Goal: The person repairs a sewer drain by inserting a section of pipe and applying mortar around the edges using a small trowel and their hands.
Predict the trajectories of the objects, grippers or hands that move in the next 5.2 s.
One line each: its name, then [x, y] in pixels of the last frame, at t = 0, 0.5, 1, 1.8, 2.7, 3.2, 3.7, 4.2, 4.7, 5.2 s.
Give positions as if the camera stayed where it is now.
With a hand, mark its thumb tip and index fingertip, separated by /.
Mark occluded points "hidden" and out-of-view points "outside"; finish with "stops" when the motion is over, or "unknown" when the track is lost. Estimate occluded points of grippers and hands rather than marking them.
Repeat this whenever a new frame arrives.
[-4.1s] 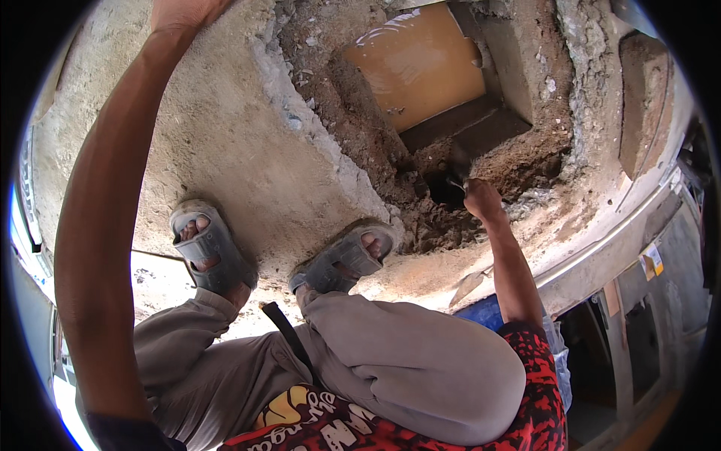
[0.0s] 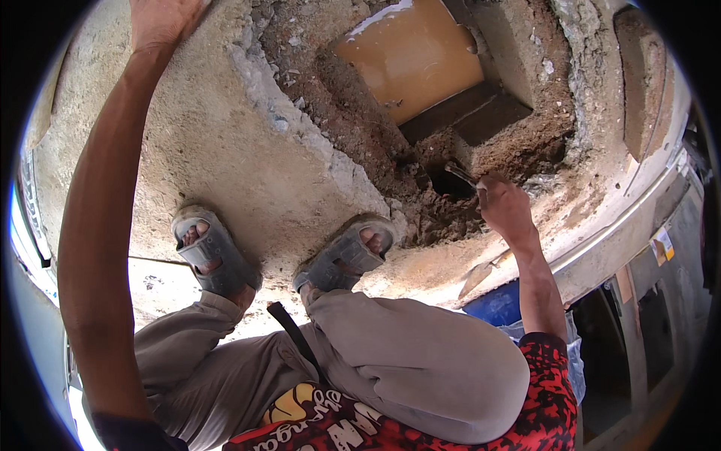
long metal pliers with black grips: [472, 182] [475, 176] [475, 188] [552, 207] [440, 140] [431, 159] [430, 154] [428, 146] [441, 160] [438, 162]
right hand: [484, 189]/[483, 188] [484, 182]/[483, 180] [481, 193]/[481, 194] [560, 278]/[559, 278] [543, 216]/[559, 219] [549, 184]/[564, 211] [553, 191]/[569, 213] stops

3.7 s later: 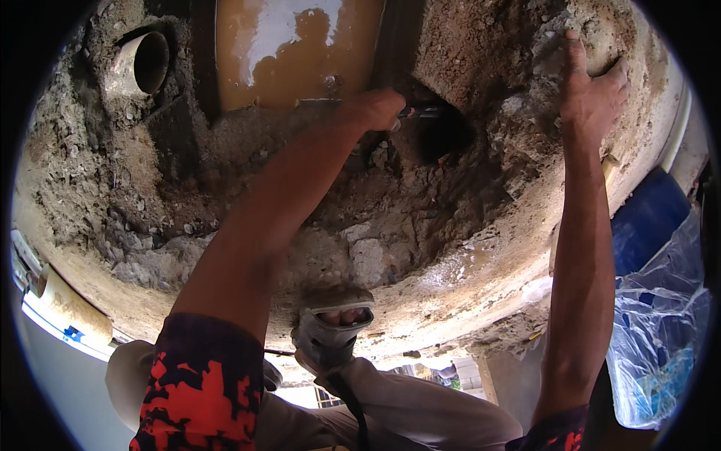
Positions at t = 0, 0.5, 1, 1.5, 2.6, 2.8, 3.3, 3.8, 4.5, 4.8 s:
long metal pliers with black grips: [399, 115] [392, 107] [413, 113] [412, 117] [382, 112] [397, 117] [405, 113] [405, 98] [404, 101] [406, 108]
left hand: [392, 126]/[389, 116] [403, 115]/[378, 103] [415, 115]/[399, 114] [416, 127]/[407, 124] [388, 124]/[373, 117] [396, 125]/[384, 113] [405, 122]/[396, 107] [402, 112]/[389, 100] [402, 115]/[395, 98] [396, 116]/[389, 100]

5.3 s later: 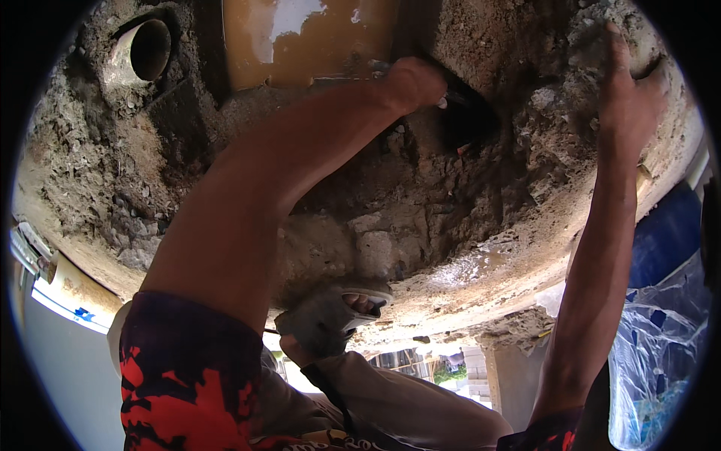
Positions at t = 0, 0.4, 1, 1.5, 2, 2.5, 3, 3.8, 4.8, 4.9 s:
long metal pliers with black grips: [442, 94] [433, 83] [425, 82] [396, 82] [401, 97] [406, 88] [420, 87] [417, 101] [437, 106] [426, 111]
left hand: [432, 104]/[422, 84] [426, 99]/[412, 81] [419, 91]/[407, 83] [385, 95]/[383, 81] [402, 96]/[389, 90] [400, 88]/[385, 83] [412, 94]/[399, 91] [434, 117]/[425, 113] [420, 119]/[420, 118] [435, 125]/[435, 123]

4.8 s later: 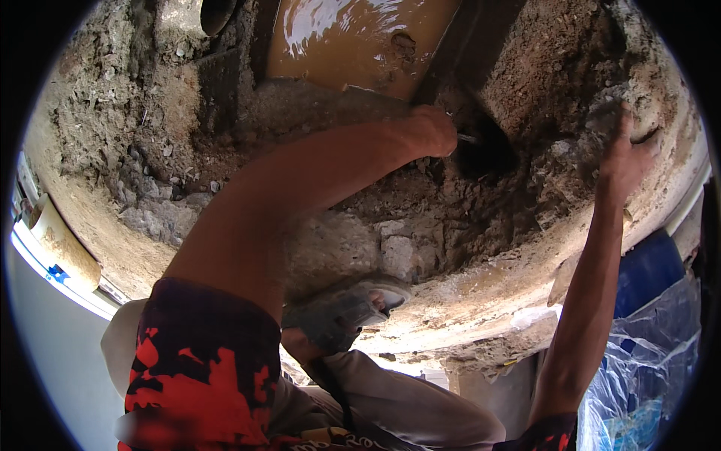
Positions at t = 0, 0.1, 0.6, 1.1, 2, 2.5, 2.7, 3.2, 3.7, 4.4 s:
long metal pliers with black grips: [455, 135] [443, 137] [460, 149] [448, 122] [435, 121] [442, 119] [406, 98] [278, 110] [329, 224] [512, 169]
left hand: [438, 144]/[437, 143] [449, 152]/[448, 150] [444, 148]/[439, 146] [441, 123]/[430, 119] [429, 123]/[417, 120] [440, 122]/[428, 118] [407, 100]/[391, 96] [292, 101]/[306, 94] [306, 293]/[369, 223] [103, 130]/[74, 108]

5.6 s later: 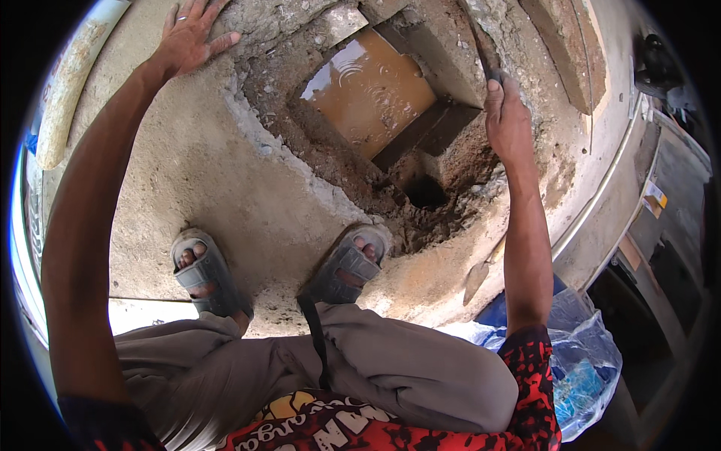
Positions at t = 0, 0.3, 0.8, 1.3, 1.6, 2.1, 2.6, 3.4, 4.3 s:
long metal pliers with black grips: [487, 56] [462, 170] [439, 166] [442, 110] [447, 169] [498, 15] [466, 44] [472, 82] [448, 77]
left hand: [233, 49]/outside [242, 34]/outside [233, 34]/outside [235, 42]/outside [250, 47]/[240, 8] [232, 40]/[226, 3] [238, 34]/outside unknown
right hand: [490, 88]/[491, 86] [458, 169]/[462, 167] [453, 167]/[456, 167] [450, 154]/[458, 146] [443, 190]/[441, 195] [485, 65]/[501, 53] [471, 94]/[484, 86] [465, 127]/[475, 123] [456, 117]/[466, 114]

